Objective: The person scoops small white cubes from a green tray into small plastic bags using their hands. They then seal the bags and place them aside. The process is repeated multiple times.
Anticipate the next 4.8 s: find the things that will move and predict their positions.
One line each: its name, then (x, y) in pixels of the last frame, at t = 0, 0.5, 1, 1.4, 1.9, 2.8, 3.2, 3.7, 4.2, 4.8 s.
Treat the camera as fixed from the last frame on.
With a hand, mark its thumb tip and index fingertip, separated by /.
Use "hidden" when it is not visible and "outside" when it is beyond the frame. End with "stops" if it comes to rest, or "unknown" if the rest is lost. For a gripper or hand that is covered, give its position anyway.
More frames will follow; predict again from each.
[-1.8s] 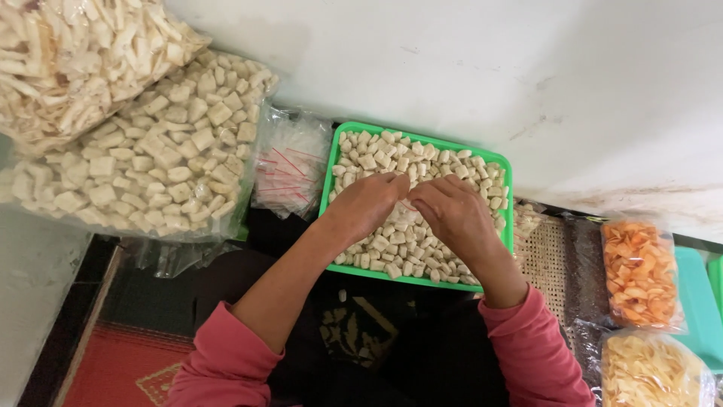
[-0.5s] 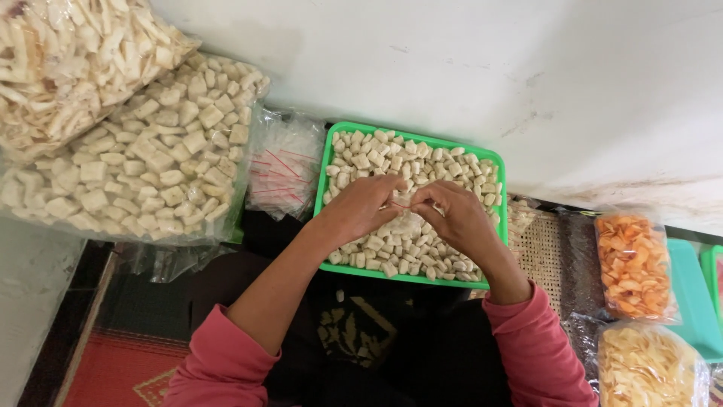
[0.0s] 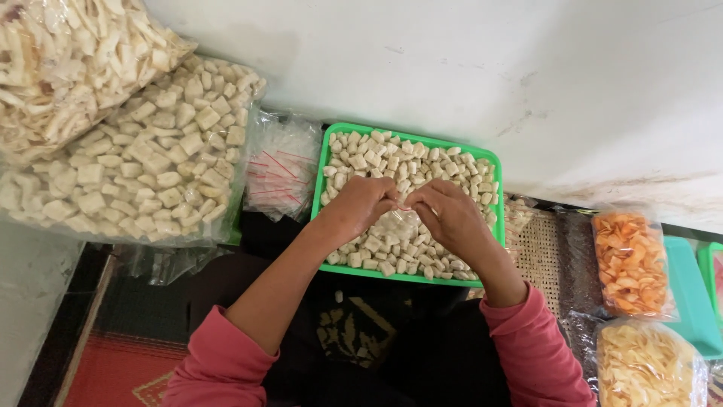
small clear zip bag of white cubes: (398, 223) (395, 224) (403, 219) (436, 222) (557, 234) (529, 226) (519, 221) (519, 211) hidden hidden
left hand: (394, 203)/(393, 206) (396, 208)/(394, 206) (404, 211)/(399, 206) (416, 217)/(418, 203) (399, 209)/(404, 189) (344, 214)/(346, 205) (344, 217)/(347, 208) (336, 179)/(331, 170) (286, 179)/(270, 150) (262, 178)/(255, 150)
right hand: (414, 207)/(407, 205) (411, 210)/(409, 208) (412, 208)/(410, 194) (459, 210)/(457, 206) (576, 236)/(580, 234) (547, 226)/(539, 231) (535, 230)/(525, 230) (541, 199)/(530, 195) (453, 141)/(444, 134) (306, 172)/(305, 148)

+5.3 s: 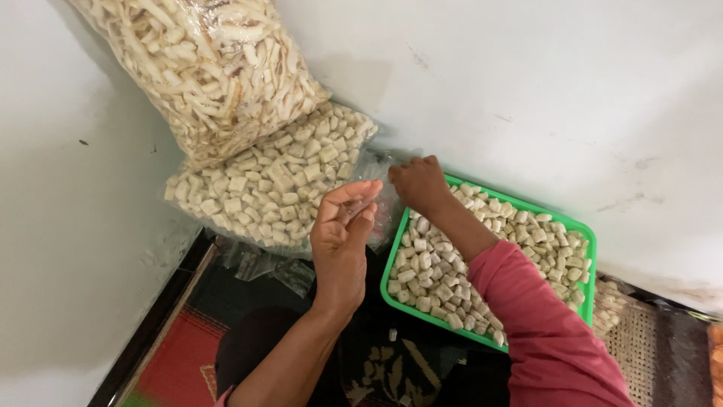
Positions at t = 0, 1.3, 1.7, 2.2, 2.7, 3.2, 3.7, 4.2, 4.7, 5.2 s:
small clear zip bag with red strip: (384, 190) (497, 265) (485, 277) (481, 282) (468, 295) (474, 298) (479, 259) stops
left hand: (370, 210)/(369, 189) (493, 279)/(474, 267) (481, 288)/(462, 275) (487, 278)/(489, 250) (473, 277)/(468, 276) (474, 281)/(470, 287) (465, 253)/(461, 256) stops
right hand: (399, 182)/(396, 181) (525, 281)/(519, 262) (496, 286)/(492, 276) (497, 278)/(497, 275) (488, 295)/(482, 287) (490, 290)/(487, 287) (555, 248)/(551, 222) (530, 259)/(528, 242) (517, 260)/(513, 245) (523, 262)/(515, 253)

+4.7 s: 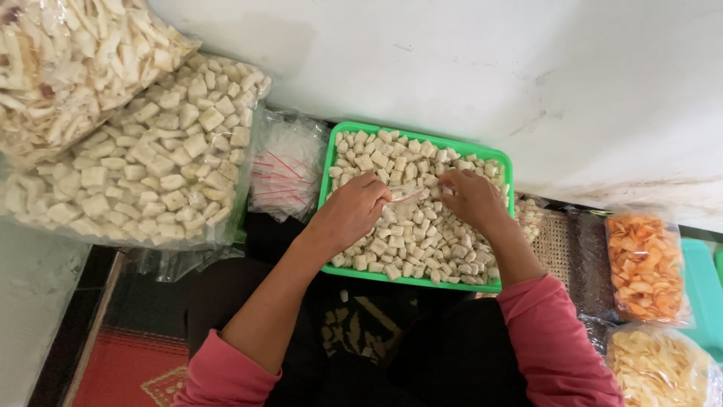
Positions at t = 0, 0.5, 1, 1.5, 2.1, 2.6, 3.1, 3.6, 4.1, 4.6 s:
right hand: (443, 199)/(438, 184) (449, 199)/(441, 192) (413, 194)/(412, 189) (431, 199)/(408, 205) (453, 178)/(433, 168) (427, 193)/(429, 179) (410, 193)/(407, 181) (413, 194)/(406, 185) (413, 215)/(405, 206) (446, 198)/(434, 186)

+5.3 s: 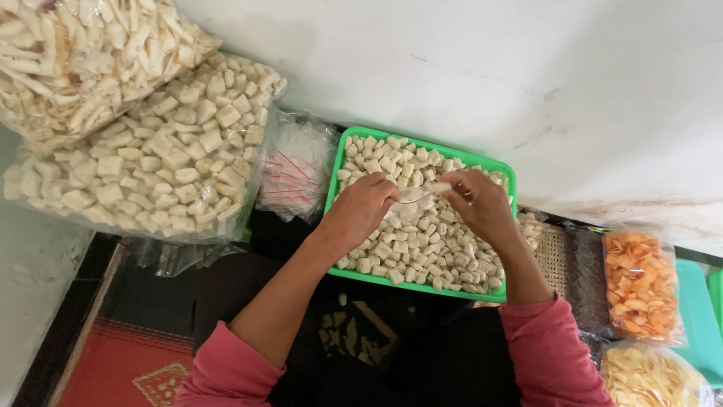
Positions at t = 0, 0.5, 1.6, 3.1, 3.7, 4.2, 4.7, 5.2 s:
right hand: (444, 197)/(442, 182) (415, 207)/(411, 200) (427, 212)/(417, 213) (445, 189)/(451, 174) (424, 200)/(413, 198) (465, 178)/(450, 171) (455, 187)/(443, 179) (454, 189)/(453, 183)

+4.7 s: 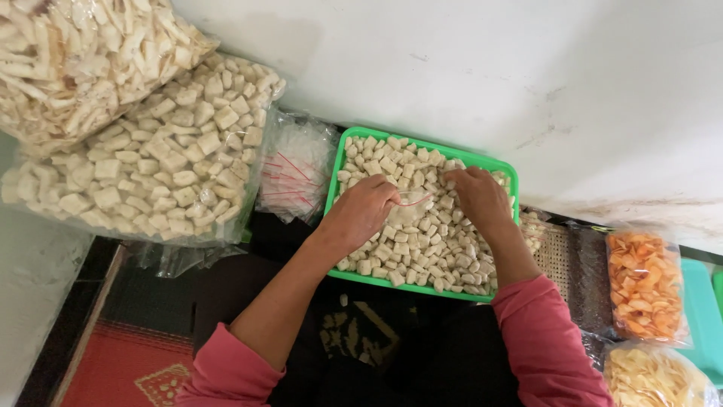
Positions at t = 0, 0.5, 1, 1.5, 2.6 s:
right hand: (458, 187)/(445, 179) (457, 189)/(455, 183) (448, 189)/(450, 179) (419, 206)/(413, 199) (415, 207)/(420, 215)

